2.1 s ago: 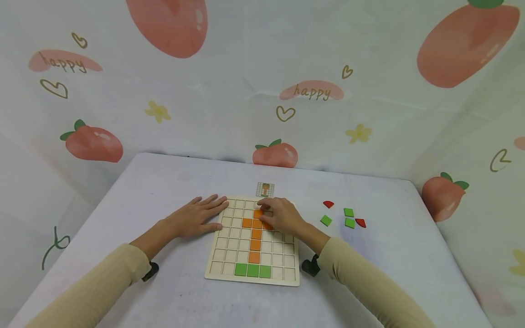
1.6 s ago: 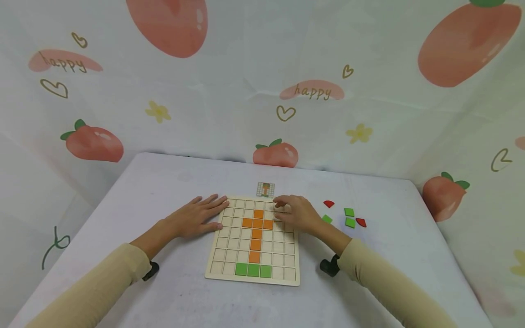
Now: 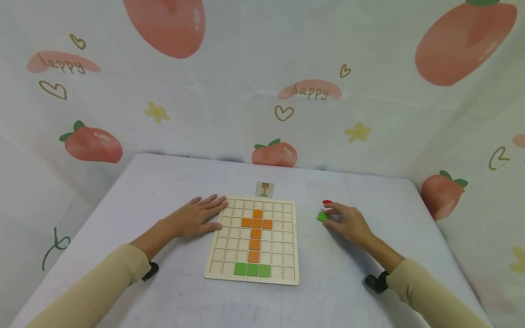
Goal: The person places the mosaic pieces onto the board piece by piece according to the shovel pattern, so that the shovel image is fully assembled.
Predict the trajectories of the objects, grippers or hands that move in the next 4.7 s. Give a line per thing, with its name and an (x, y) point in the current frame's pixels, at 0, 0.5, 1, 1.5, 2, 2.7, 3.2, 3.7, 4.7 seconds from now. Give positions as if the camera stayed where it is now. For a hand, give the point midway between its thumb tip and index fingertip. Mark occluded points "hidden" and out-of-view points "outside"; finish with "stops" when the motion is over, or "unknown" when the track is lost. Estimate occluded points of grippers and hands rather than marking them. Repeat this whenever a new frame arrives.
green square tile: (322, 217) (302, 210) (278, 214) (267, 214) stops
right hand: (323, 216) (302, 209) (276, 213) (265, 213) (265, 213) (265, 213) (293, 212) (338, 213) (350, 220)

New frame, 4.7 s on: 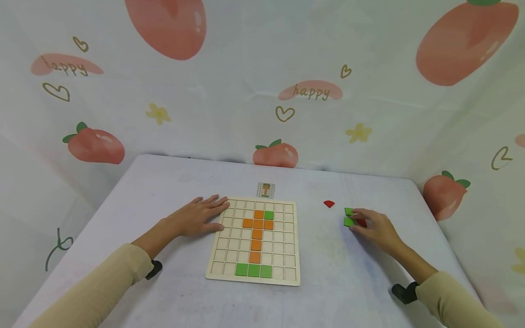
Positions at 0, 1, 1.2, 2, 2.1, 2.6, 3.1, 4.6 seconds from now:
green square tile: (349, 221) (300, 209) (288, 210) (255, 212) (253, 213) stops
right hand: (351, 221) (300, 208) (286, 209) (252, 211) (249, 212) (245, 212) (244, 212) (338, 205)

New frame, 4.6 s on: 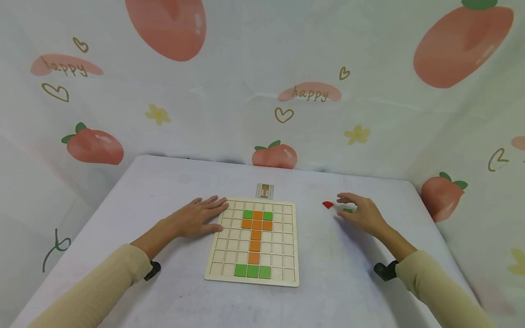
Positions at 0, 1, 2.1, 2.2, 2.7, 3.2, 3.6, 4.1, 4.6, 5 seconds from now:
green square tile: (348, 211) (346, 212) (306, 202) (298, 203) (270, 205) (261, 204) stops
right hand: (337, 205) (348, 209) (305, 200) (297, 201) (267, 205) (258, 204) stops

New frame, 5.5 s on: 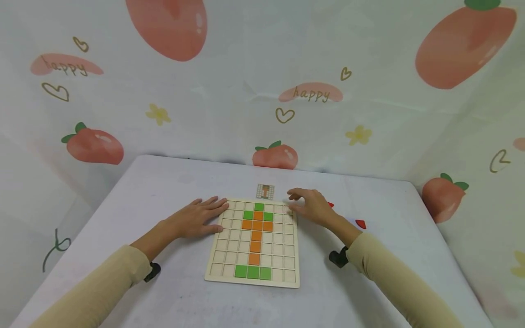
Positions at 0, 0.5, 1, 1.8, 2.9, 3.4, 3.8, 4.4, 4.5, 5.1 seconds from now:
red quarter-circle tile: (331, 204) (331, 204) (328, 205) (326, 205) (282, 203) (272, 206) (270, 207) stops
right hand: (287, 201) (320, 200) (332, 204) (328, 204) (280, 203) (269, 206) stops

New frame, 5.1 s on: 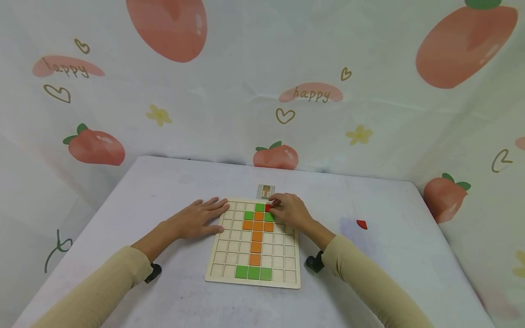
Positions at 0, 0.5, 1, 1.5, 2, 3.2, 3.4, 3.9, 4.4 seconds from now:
red quarter-circle tile: (362, 224) (362, 224) (362, 223) (361, 222) (362, 223) (359, 221) (358, 220) (334, 211) (303, 202)
right hand: (266, 206) (282, 206) (324, 209) (356, 220) (366, 224) (360, 220) (358, 220) (334, 210) (303, 200)

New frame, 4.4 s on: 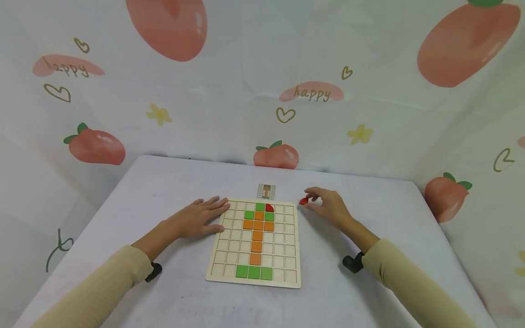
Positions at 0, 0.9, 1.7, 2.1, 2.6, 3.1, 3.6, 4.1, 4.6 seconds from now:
red quarter-circle tile: (304, 201) (260, 203) (250, 205) stops
right hand: (303, 199) (257, 202) (247, 204) (247, 203) (247, 203) (247, 203) (248, 204) (279, 198) unknown

